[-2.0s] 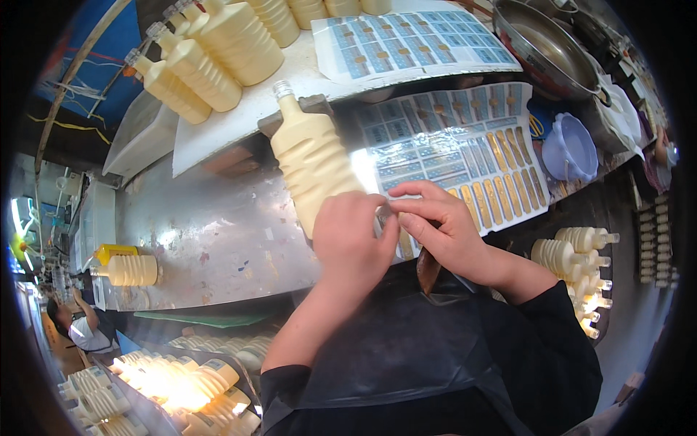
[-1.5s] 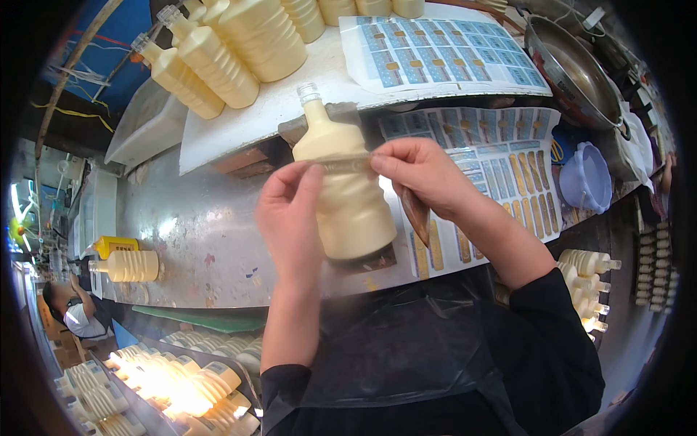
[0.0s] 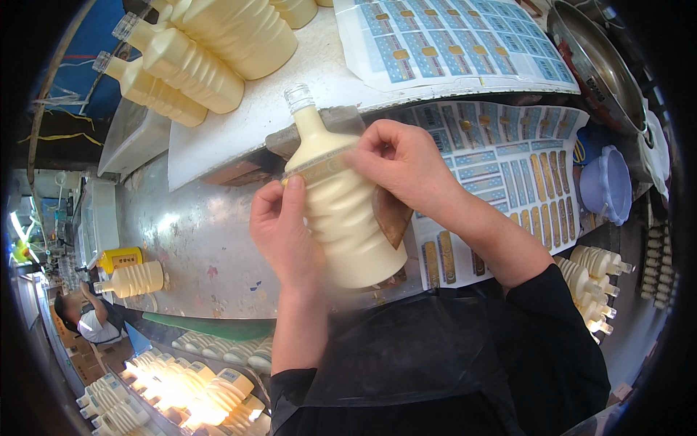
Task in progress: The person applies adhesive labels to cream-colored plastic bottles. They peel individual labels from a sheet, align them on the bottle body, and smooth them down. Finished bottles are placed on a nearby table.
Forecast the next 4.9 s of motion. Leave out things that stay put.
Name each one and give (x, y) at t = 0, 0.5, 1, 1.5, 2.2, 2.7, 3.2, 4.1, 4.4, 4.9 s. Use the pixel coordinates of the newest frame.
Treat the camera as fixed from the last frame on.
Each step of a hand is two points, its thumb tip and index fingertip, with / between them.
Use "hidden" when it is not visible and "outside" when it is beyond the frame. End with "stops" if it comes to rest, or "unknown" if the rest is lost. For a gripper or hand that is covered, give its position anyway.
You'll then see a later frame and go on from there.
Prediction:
left hand: (290, 180)/(293, 184) (275, 177)/(280, 167) (308, 164)/(293, 158) (310, 164)/(290, 156) (307, 165)/(290, 157) (306, 166)/(291, 160) (300, 163)/(292, 154) (299, 162)/(294, 153) (281, 167)/(292, 153) (289, 163)/(302, 154)
right hand: (348, 159)/(360, 161) (349, 151)/(351, 141) (345, 156)/(351, 141) (352, 145)/(348, 142) (349, 144)/(347, 140) (348, 146)/(347, 141) (344, 149)/(351, 142) (350, 142)/(351, 135) (356, 137)/(351, 131) (353, 148)/(354, 134)

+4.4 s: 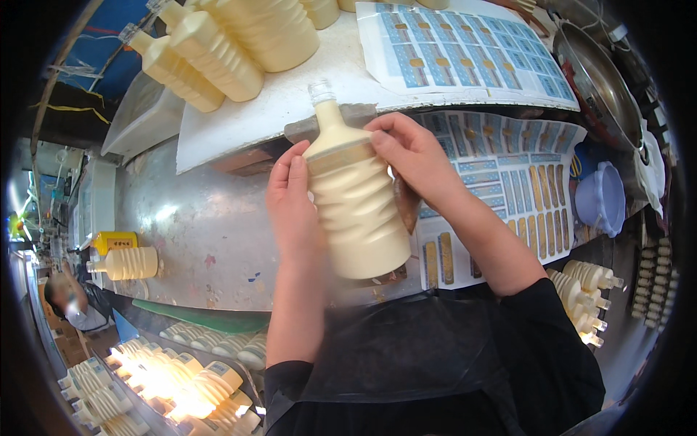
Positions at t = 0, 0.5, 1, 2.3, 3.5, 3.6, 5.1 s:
flat brown scraper: (407, 207) (409, 206) (411, 206) (421, 223) (351, 137) (352, 143) (399, 198)
left hand: (295, 156)/(306, 145) (303, 154)/(315, 147) (302, 158)/(315, 147) (335, 192)/(310, 154) (346, 204)/(312, 159) (350, 208)/(317, 162) (307, 154)/(321, 149)
right hand: (371, 134)/(366, 129) (367, 144)/(368, 132) (371, 144)/(371, 131) (396, 157)/(381, 137) (370, 130)/(372, 110) (364, 140)/(365, 117) (363, 149)/(373, 137)

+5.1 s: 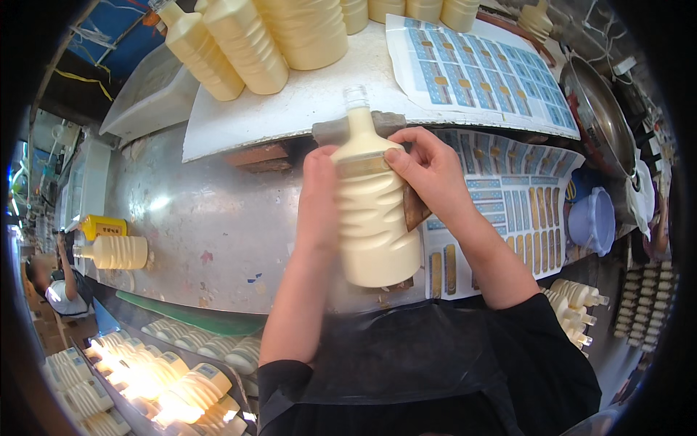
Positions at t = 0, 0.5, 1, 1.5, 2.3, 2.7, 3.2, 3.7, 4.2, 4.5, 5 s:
gold strip label: (362, 166) (382, 163) (377, 163) (379, 164) (364, 166) (363, 167) (367, 165) (366, 166) (368, 168) (372, 168) (365, 165)
flat brown scraper: (415, 207) (431, 150) (398, 191) (384, 128) (426, 234) (414, 226) (427, 216) (425, 217) (425, 214) (424, 215) (425, 221)
left hand: (328, 155)/(340, 153) (318, 161)/(343, 149) (317, 162)/(344, 152) (311, 165)/(341, 151) (332, 169)/(331, 144) (328, 157)/(336, 149) (343, 153)/(335, 147) (346, 150)/(342, 146) (350, 150)/(338, 146) (368, 154)/(335, 148) (371, 156)/(342, 146)
right hand: (387, 156)/(393, 146) (426, 162)/(428, 147) (392, 194)/(380, 175) (393, 156)/(379, 137) (404, 175)/(391, 153) (379, 165)/(391, 158) (386, 149)/(379, 159) (378, 153)/(381, 165) (383, 151)/(375, 158) (386, 150)/(375, 155) (379, 168)/(374, 150)

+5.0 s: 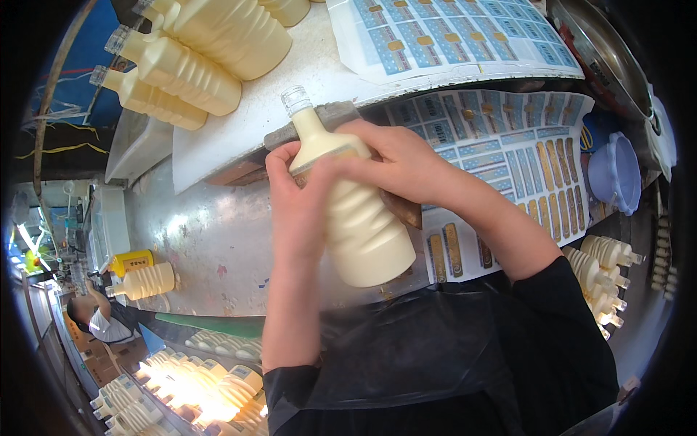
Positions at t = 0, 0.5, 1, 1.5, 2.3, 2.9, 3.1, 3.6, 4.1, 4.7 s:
gold strip label: (329, 162) (335, 162) (337, 159) (326, 169) (327, 167) (334, 162) (335, 162) (344, 159) (343, 159) (348, 155)
flat brown scraper: (405, 208) (401, 202) (403, 200) (406, 205) (403, 205) (411, 199) (412, 198) (395, 122) (328, 181) (300, 196)
left hand: (328, 154)/(305, 146) (308, 150)/(303, 144) (313, 151)/(303, 146) (284, 162)/(303, 145) (282, 168)/(314, 152) (301, 167)/(311, 146) (299, 167)/(314, 146) (313, 167)/(312, 146) (290, 166)/(313, 144) (269, 181)/(312, 142)
right hand: (337, 165)/(339, 142) (338, 141)/(337, 146) (339, 139)/(337, 145) (346, 140)/(337, 142) (349, 143)/(346, 134) (351, 148)/(347, 134) (352, 147)/(349, 133) (399, 119)/(389, 112) (359, 211)/(332, 199) (334, 233)/(301, 223)

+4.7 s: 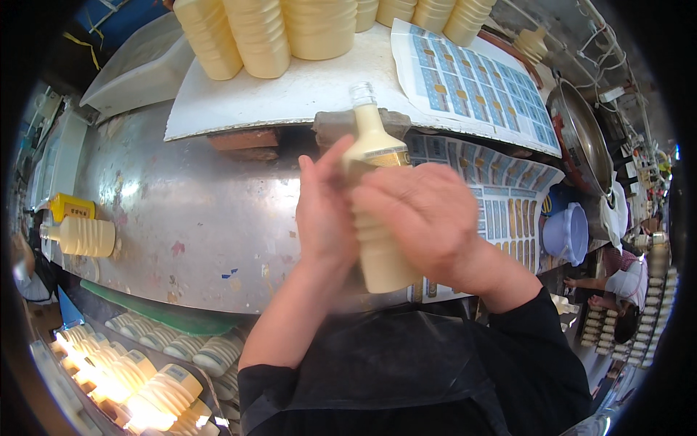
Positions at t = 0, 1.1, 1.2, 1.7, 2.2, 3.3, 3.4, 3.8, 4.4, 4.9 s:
cream ribbed bottle: (379, 209) (383, 209) (385, 210) (363, 210) (373, 204) (367, 203) (368, 204) (363, 201) (363, 198) (357, 198)
gold strip label: (383, 160) (374, 161) (379, 162) (341, 163) (349, 163) (362, 162) (363, 162) (363, 159) (354, 157) (347, 159)
flat brown scraper: (366, 174) (386, 124) (399, 123) (363, 110) (376, 112) (407, 138) (408, 137) (369, 194) (472, 200) (501, 184)
left hand: (298, 158)/(349, 138) (308, 157)/(349, 137) (328, 159)/(349, 139) (327, 164)/(342, 156) (377, 210)/(331, 158) (320, 152)/(349, 159) (320, 151)/(350, 159) (331, 163)/(346, 163) (357, 235)/(317, 190) (351, 243)/(314, 194)
right hand: (381, 220)/(364, 199) (398, 128)/(398, 99) (409, 126)/(410, 98) (378, 126)/(379, 93) (392, 121)/(397, 89) (414, 142)/(419, 115) (415, 140)/(422, 113) (390, 206)/(387, 196) (474, 152)/(466, 153) (507, 146)/(505, 124)

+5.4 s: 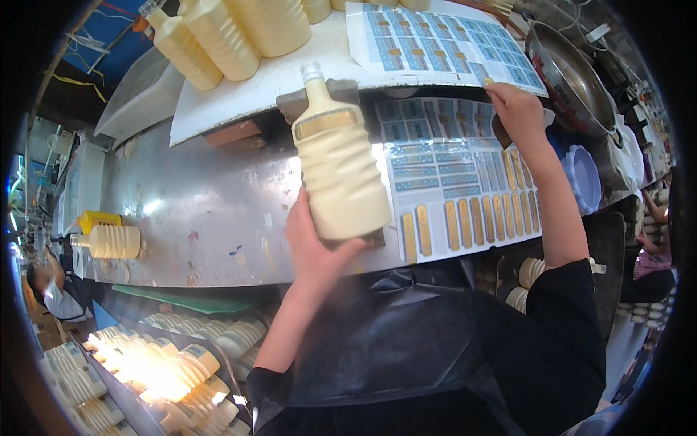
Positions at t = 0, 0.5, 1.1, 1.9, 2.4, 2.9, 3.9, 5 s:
blue label with gold emblem: (481, 75) (338, 218) (341, 217) (344, 212) (346, 219) (346, 219) (348, 217) (331, 221)
flat brown scraper: (501, 131) hidden hidden (399, 241) (399, 250) (399, 252) (403, 250) (362, 222)
left hand: (357, 238)/(302, 190) (346, 239)/(297, 191) (321, 204)/(301, 185) (318, 206)/(302, 184) (315, 212)/(300, 189) stops
right hand: (489, 93)/(487, 86) (390, 227)/(370, 222) (393, 219)/(371, 219) (366, 197)/(363, 192) (366, 204)/(364, 190) (367, 204)/(366, 192) (373, 200)/(362, 191) (369, 218)/(375, 194)

